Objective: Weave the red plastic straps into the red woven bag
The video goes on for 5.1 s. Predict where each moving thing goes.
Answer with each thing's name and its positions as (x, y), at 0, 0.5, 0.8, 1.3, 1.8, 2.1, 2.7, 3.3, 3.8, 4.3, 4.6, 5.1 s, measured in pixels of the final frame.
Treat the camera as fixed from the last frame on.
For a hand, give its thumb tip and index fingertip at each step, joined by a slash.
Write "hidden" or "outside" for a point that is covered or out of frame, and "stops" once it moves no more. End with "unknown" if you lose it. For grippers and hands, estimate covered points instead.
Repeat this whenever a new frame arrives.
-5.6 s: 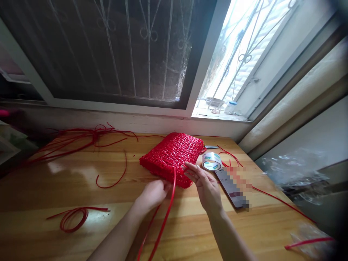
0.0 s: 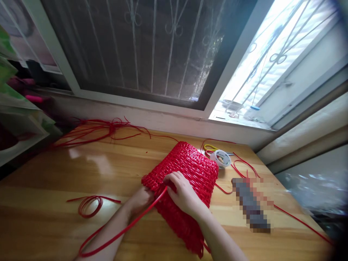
long red plastic strap: (125, 230) (131, 226) (144, 228) (135, 220) (133, 215) (135, 215) (144, 221) (141, 220) (124, 195) (132, 194) (120, 184) (122, 234)
left hand: (163, 191)/(167, 186) (162, 185)/(166, 181) (164, 185)/(167, 179) (163, 183)/(166, 177) (165, 184)/(166, 178) (163, 188)/(167, 178) (159, 179)/(167, 178) (161, 178)/(165, 184) (160, 180)/(165, 179) (157, 192)/(152, 193) (163, 175)/(162, 189) (156, 211)/(157, 228)
right hand: (171, 188)/(165, 185) (172, 185)/(166, 184) (172, 185)/(166, 183) (173, 185)/(167, 182) (172, 184)/(167, 179) (178, 170)/(179, 170) (174, 170)/(175, 169) (182, 164)/(191, 159) (188, 163)/(197, 158) (175, 169)/(174, 168) (172, 172)/(170, 172) (172, 171)/(170, 169)

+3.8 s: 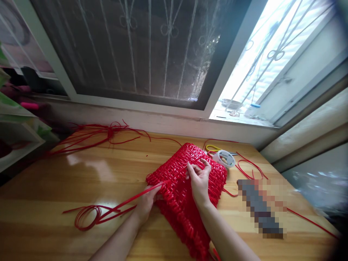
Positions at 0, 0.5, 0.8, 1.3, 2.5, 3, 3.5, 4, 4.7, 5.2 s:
long red plastic strap: (124, 203) (131, 202) (118, 192) (121, 250) hidden (137, 223) (146, 229) (149, 247) (125, 239) (120, 234)
left hand: (162, 185)/(167, 183) (159, 199)/(153, 200) (165, 180)/(165, 195) (159, 221)/(160, 241) unknown
right hand: (190, 165)/(200, 160) (177, 173)/(176, 171) (174, 176)/(172, 176) (174, 175)/(172, 173) (177, 173)/(174, 171) (177, 172)/(175, 170) (172, 179)/(169, 177) stops

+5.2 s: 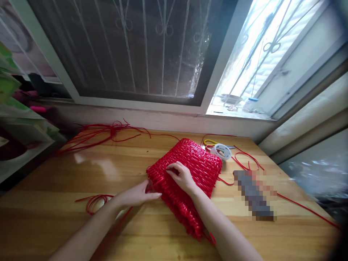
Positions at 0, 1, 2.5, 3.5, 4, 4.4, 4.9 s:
long red plastic strap: (125, 216) (140, 223) (139, 224) (138, 222) (138, 222) (138, 222) (137, 218)
left hand: (158, 194)/(159, 186) (168, 179)/(162, 185) (166, 177)/(167, 179) (161, 177)/(158, 183) (163, 178)/(158, 185) (157, 176)/(155, 189) (157, 184)/(157, 187)
right hand: (169, 171)/(167, 170) (169, 171)/(170, 170) (180, 165)/(174, 162) (176, 170)/(175, 168) (176, 172)/(172, 170) (174, 174)/(169, 175) (170, 172)/(167, 174)

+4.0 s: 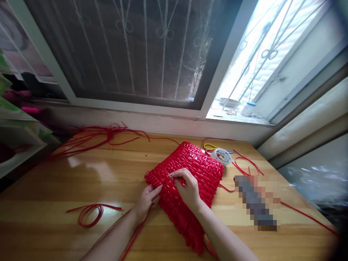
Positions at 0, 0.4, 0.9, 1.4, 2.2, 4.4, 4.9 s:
red woven bag: (186, 188) (186, 189) (186, 189) (186, 190) (187, 184) (185, 183) (180, 183)
long red plastic strap: (136, 236) (135, 236) (135, 231) (135, 230) (133, 230) (153, 235) (149, 233)
left hand: (163, 186)/(158, 193) (156, 183)/(154, 197) (156, 191)/(156, 195) (159, 192)/(158, 193) (166, 191)/(163, 195) (166, 182)/(170, 178) (166, 183)/(173, 182)
right hand: (177, 179)/(172, 178) (174, 182)/(169, 182) (170, 179)/(167, 181) (173, 185)/(165, 175) (169, 201)/(157, 187) (172, 207)/(160, 196) (175, 210)/(160, 189)

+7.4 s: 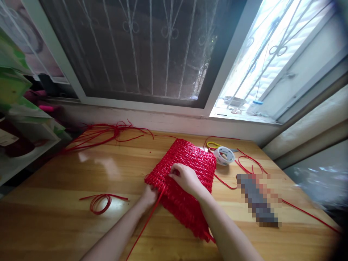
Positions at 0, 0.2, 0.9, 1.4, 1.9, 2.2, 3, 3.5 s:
long red plastic strap: (146, 223) (146, 223) (146, 223) (146, 222) (147, 221) (148, 220) (151, 216) (149, 218)
left hand: (166, 185)/(164, 180) (165, 184)/(165, 176) (166, 178)/(169, 172) (167, 178)/(168, 172) (168, 181)/(165, 174) (167, 180)/(167, 174) (169, 187)/(171, 179) (160, 195)/(167, 181)
right hand: (172, 175)/(172, 175) (172, 176)/(172, 175) (172, 176)/(171, 175) (172, 174)/(171, 175) (171, 173)/(170, 174) (169, 175)/(169, 177) (171, 181)/(167, 178) (174, 164)/(176, 169)

